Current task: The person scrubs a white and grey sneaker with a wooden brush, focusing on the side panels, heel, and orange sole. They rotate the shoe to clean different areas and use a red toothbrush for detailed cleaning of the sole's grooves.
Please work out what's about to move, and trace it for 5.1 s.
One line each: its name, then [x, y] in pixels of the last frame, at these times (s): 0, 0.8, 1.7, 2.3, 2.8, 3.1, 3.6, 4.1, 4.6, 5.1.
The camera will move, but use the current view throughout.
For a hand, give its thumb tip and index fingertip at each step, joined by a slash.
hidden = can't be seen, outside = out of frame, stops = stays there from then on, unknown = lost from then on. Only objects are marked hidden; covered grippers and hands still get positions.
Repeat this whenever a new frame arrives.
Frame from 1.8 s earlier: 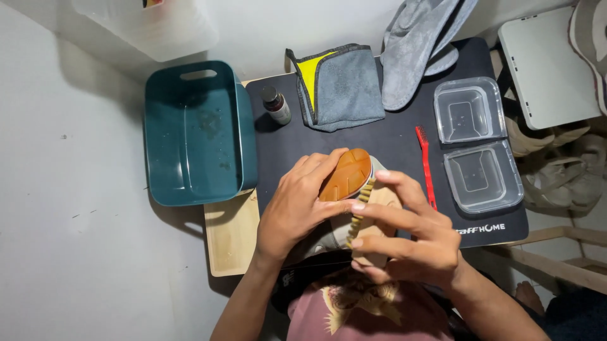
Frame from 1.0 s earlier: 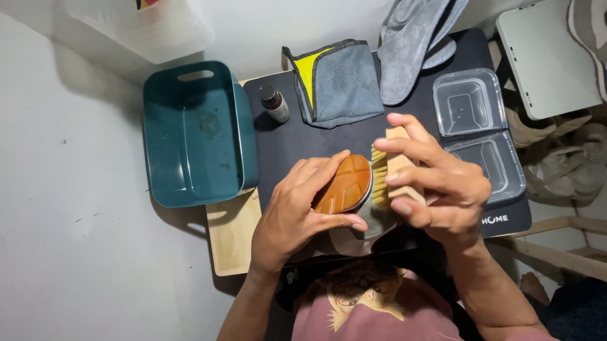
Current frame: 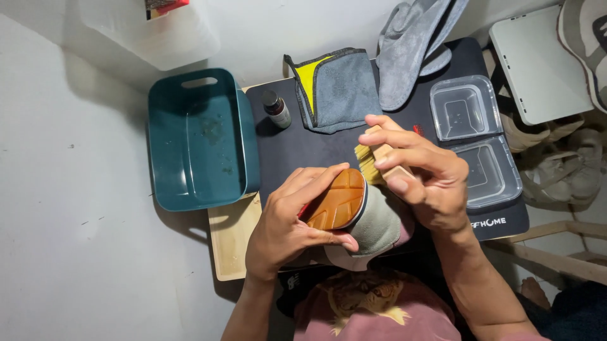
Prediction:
white and grey sneaker: [356, 220] [355, 218] [341, 211] [324, 214] [325, 204] [339, 201] [347, 181] [345, 178] [335, 182] [340, 188]
wooden brush with yellow bristles: [381, 159] [383, 150] [399, 149] [402, 130] [413, 134] [412, 146] [393, 170] [349, 229] [347, 191] [366, 131]
left hand: [358, 248]/[344, 164] [352, 246]/[338, 161] [337, 189]/[319, 139] [293, 135]/[321, 161] [302, 126]/[321, 134] [295, 138]/[300, 139] [326, 124]/[317, 111] [332, 120]/[324, 103] [331, 128]/[327, 107] [333, 133]/[331, 107]
right hand: [392, 177]/[380, 166] [390, 144]/[382, 139] [389, 170]/[391, 159] [427, 115]/[411, 106] [450, 118]/[415, 112] [443, 136]/[419, 129] [390, 192]/[392, 170] [340, 258]/[341, 253] [334, 221]/[334, 217] [348, 148]/[349, 145]

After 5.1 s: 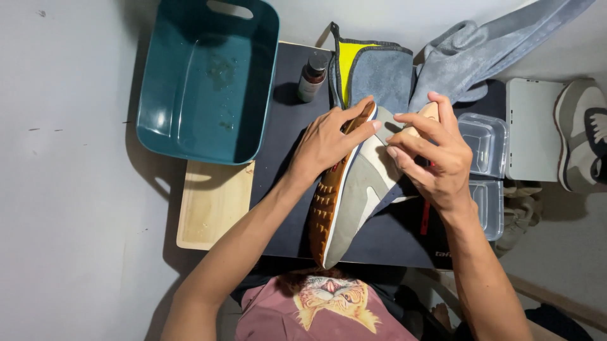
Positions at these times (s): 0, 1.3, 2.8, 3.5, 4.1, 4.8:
white and grey sneaker: [356, 182] [354, 182] [347, 185] [354, 179] [349, 193] [350, 182]
wooden brush with yellow bristles: [417, 133] [390, 135] [382, 129] [355, 194] [369, 168] [375, 174]
left hand: [376, 123]/[372, 94] [368, 117]/[369, 94] [334, 249]/[322, 180] [350, 268]/[326, 193] [349, 263]/[325, 193] [359, 259]/[318, 208]
right hand: [392, 144]/[391, 140] [362, 162]/[395, 161] [370, 154]/[358, 126] [347, 232]/[334, 205] [351, 196]/[341, 172] [351, 193]/[376, 175]

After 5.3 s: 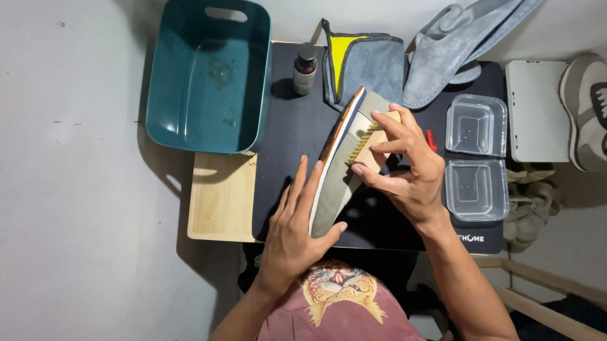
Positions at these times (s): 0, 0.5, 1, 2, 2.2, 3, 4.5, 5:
wooden brush with yellow bristles: [375, 147] [357, 181] [405, 135] [409, 153] [408, 150] [360, 237] [369, 241] [341, 180]
left hand: [344, 224]/[320, 164] [331, 172]/[338, 146] [333, 173]/[341, 149] [314, 165]/[325, 142] [336, 166]/[326, 128] [340, 140]/[341, 112] [352, 132]/[351, 102] [352, 118]/[354, 96]
right hand: [354, 167]/[378, 152] [331, 204]/[348, 195] [376, 147]/[391, 146] [401, 169]/[425, 151] [411, 167]/[430, 136] [360, 276]/[369, 250] [375, 284]/[374, 255] [319, 199]/[332, 188]

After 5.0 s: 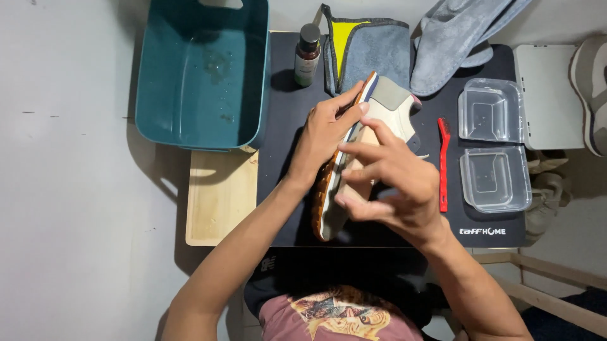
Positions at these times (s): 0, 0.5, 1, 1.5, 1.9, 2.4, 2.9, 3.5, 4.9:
wooden brush with yellow bristles: [358, 170] [407, 153] [353, 217] [394, 144] [401, 192] [445, 108] [402, 154] [433, 110] [400, 172]
left hand: [363, 104]/[363, 82] [369, 109]/[368, 83] [372, 106]/[370, 80] [373, 107]/[369, 75] [382, 114]/[385, 91] [385, 117]/[382, 91] [383, 111]/[378, 87] [383, 112]/[380, 90] [377, 109]/[377, 93]
right hand: [334, 193]/[349, 180] [398, 183]/[416, 162] [337, 254]/[351, 236] [365, 175]/[381, 155] [401, 232]/[405, 208] [431, 105]/[441, 95] [370, 186]/[381, 171] [420, 101]/[430, 96] [365, 187]/[382, 185]

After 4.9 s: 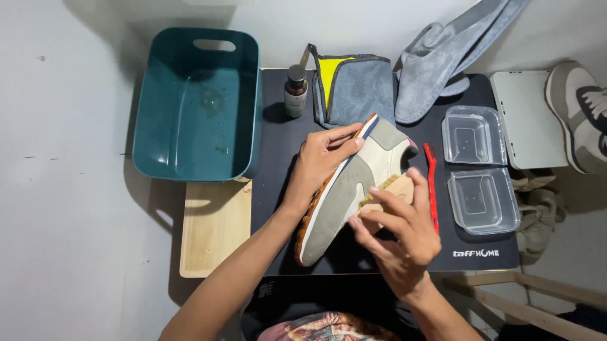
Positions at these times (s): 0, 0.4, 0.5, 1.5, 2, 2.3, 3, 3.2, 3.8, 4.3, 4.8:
white and grey sneaker: [351, 184] [352, 183] [351, 184] [344, 189] [349, 194] [346, 196] [349, 197] [343, 195] [349, 197] [364, 189] [363, 185]
wooden brush with yellow bristles: [385, 201] [363, 253] [402, 202] [388, 154] [392, 183] [372, 172] [399, 160] [371, 177] [392, 167] [362, 260] [345, 230]
left hand: [362, 141]/[362, 124] [358, 140]/[359, 126] [359, 141]/[361, 126] [362, 142]/[363, 128] [369, 150]/[369, 132] [364, 149]/[366, 130] [368, 153]/[368, 128] [359, 149]/[364, 127] [364, 151]/[371, 123] [366, 153]/[374, 126] [356, 147]/[367, 123]
right hand: [352, 216]/[368, 214] [364, 297]/[374, 280] [393, 231]/[411, 223] [359, 159]/[371, 147] [392, 199]/[399, 181] [342, 187]/[355, 179] [369, 167]/[384, 162] [343, 196]/[354, 184] [360, 169]/[370, 164] [370, 305]/[375, 285] [320, 264]/[335, 255]

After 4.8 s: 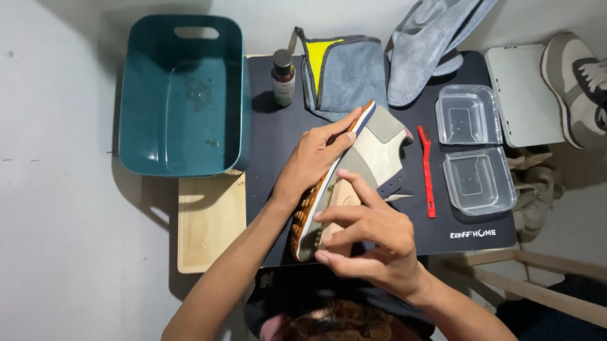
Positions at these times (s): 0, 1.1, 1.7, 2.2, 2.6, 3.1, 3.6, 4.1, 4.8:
white and grey sneaker: [358, 172] [343, 168] [350, 171] [349, 175] [347, 174] [337, 166] [337, 164] [335, 167] [337, 181]
wooden brush with yellow bristles: [339, 218] [371, 172] [317, 261] [295, 252] [389, 180] [291, 260] [432, 229] [409, 220] [431, 198]
left hand: [350, 134]/[361, 109] [343, 124]/[354, 106] [348, 131]/[358, 114] [347, 136]/[356, 117] [347, 132]/[358, 113] [334, 124]/[343, 105] [336, 125]/[345, 110] [337, 126]/[344, 109] [344, 140]/[349, 117]
right hand: [314, 253]/[328, 243] [341, 208]/[356, 203] [311, 317]/[313, 303] [285, 294]/[268, 284] [357, 198]/[374, 203] [275, 304]/[282, 293] [488, 240]/[451, 223] [444, 200]/[392, 193] [461, 162]/[395, 171]

